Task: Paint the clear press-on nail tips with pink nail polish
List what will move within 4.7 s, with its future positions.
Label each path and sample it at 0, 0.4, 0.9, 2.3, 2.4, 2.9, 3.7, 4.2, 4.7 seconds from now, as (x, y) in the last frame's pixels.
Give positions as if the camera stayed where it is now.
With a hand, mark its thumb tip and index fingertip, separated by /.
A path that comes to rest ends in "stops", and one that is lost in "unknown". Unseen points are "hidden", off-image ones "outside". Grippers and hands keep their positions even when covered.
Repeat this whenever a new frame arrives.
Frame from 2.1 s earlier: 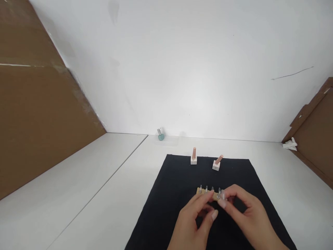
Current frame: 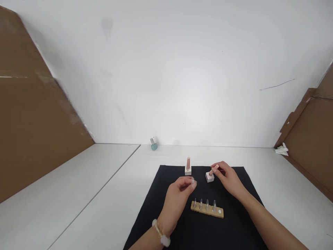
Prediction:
clear nail tip on peg: (193, 181) (205, 176) (205, 178) (207, 194) (209, 195) (211, 198) (212, 200) (213, 203) (213, 204)
pink polish brush cap: (214, 169) (213, 170) (212, 168) (218, 184) (219, 182) (219, 180) (217, 187) (216, 188) (217, 185)
left hand: (200, 181)/(198, 184) (213, 176)/(209, 179) (211, 180)/(208, 183) (204, 192)/(210, 196) (205, 194)/(212, 198) (207, 198)/(212, 203) (206, 198)/(214, 204) (208, 200)/(215, 207) (209, 200)/(213, 207)
right hand: (214, 167)/(211, 169) (213, 169)/(210, 170) (212, 168)/(210, 170) (221, 185)/(219, 188) (220, 183)/(219, 185) (221, 181)/(221, 186) (218, 186)/(219, 197) (216, 188)/(218, 199) (215, 185)/(219, 198)

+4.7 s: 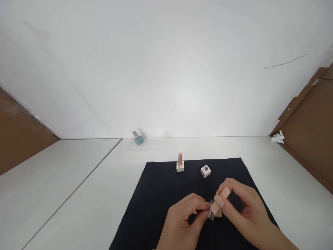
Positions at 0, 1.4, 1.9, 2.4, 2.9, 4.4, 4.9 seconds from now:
clear nail tip on peg: (211, 211) (207, 202) (205, 201) (207, 204) (209, 206) (213, 213) (211, 208)
pink polish brush cap: (221, 200) (225, 194) (222, 198) (224, 187) (229, 182) (224, 187) (223, 189)
left hand: (206, 207)/(212, 217) (214, 205)/(211, 211) (213, 204)/(208, 210) (210, 207)/(208, 215) (208, 208)/(210, 215) (207, 209)/(216, 217) (204, 206)/(211, 216)
right hand: (216, 194)/(221, 211) (222, 187)/(221, 195) (219, 191)/(220, 200) (221, 181)/(222, 194) (226, 177)/(226, 190) (220, 183)/(223, 195) (220, 184)/(223, 198)

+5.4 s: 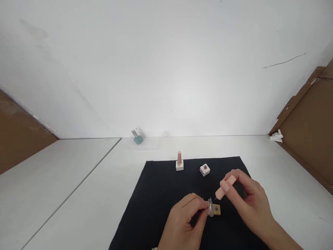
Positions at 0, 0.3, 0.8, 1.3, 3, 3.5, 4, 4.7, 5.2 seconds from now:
pink polish brush cap: (225, 187) (229, 178) (227, 185) (229, 185) (219, 203) (225, 205) (237, 178) (228, 191) (228, 190)
left hand: (204, 206)/(211, 214) (204, 206)/(211, 215) (211, 209)/(213, 215) (212, 211)/(214, 214) unknown
right hand: (220, 180)/(223, 195) (224, 175)/(225, 189) (224, 177)/(227, 192) (224, 178)/(227, 194) (217, 200)/(212, 209) (225, 204)/(227, 215) (234, 173)/(235, 183) (222, 183)/(223, 191) (220, 180)/(225, 193)

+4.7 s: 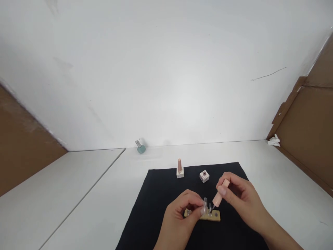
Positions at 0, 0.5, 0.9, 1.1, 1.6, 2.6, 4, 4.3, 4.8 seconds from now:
clear nail tip on peg: (205, 206) (210, 212) (209, 210) (209, 216) (220, 222) (224, 222) (219, 212) stops
pink polish brush cap: (221, 192) (221, 191) (233, 169) (234, 168) (261, 195) (238, 238) (229, 223) stops
left hand: (203, 208)/(203, 211) (208, 212)/(212, 219) (208, 211)/(208, 207) (215, 217)/(209, 221) (229, 222)/(218, 219) (228, 229)/(220, 211) (176, 226)/(180, 219) (184, 233)/(186, 204) (187, 218)/(190, 212)
right hand: (216, 184)/(218, 192) (214, 182)/(220, 194) (230, 161)/(231, 173) (232, 161)/(232, 173) (258, 187)/(251, 185) (220, 222)/(225, 229) (216, 216)/(218, 219) (216, 217)/(218, 218) (217, 218)/(218, 222)

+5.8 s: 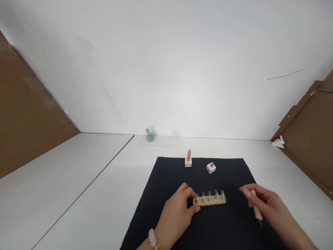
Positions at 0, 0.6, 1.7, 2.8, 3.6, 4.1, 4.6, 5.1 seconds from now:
pink polish brush cap: (256, 205) (227, 159) (228, 164) (225, 162) stops
left hand: (195, 207)/(197, 203) (209, 174)/(206, 167) (210, 171)/(214, 164) (213, 167)/(215, 161) (214, 171)/(213, 154) (213, 170)/(214, 157) (214, 170)/(216, 157) (211, 170)/(214, 164)
right hand: (242, 191)/(239, 193) (225, 154)/(226, 152) (228, 164)/(227, 161) (228, 159)/(223, 158) (227, 160)/(227, 162) (225, 162)/(226, 163) (226, 159)/(225, 162) (224, 160)/(224, 163)

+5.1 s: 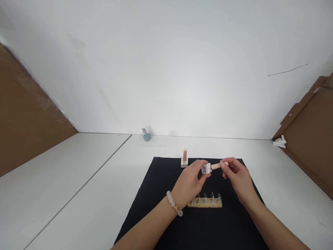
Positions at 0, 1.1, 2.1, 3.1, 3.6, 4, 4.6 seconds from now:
clear nail tip on peg: (193, 201) (193, 201) (193, 201) (193, 200) (194, 200) (192, 200) (193, 192)
pink polish brush cap: (220, 165) (219, 168) (229, 161) (233, 159) (230, 161) (229, 161) (233, 159)
left hand: (207, 172)/(210, 165) (207, 174)/(211, 170) (199, 177)/(202, 165) (194, 203)/(193, 203) (196, 201)/(193, 206) (193, 200)/(193, 204) (192, 191)/(193, 191)
right hand: (219, 161)/(220, 164) (218, 163)/(218, 164) (231, 156)/(229, 158) (236, 153)/(232, 156) (233, 155)/(230, 158) (232, 155)/(229, 158) (237, 153)/(233, 154)

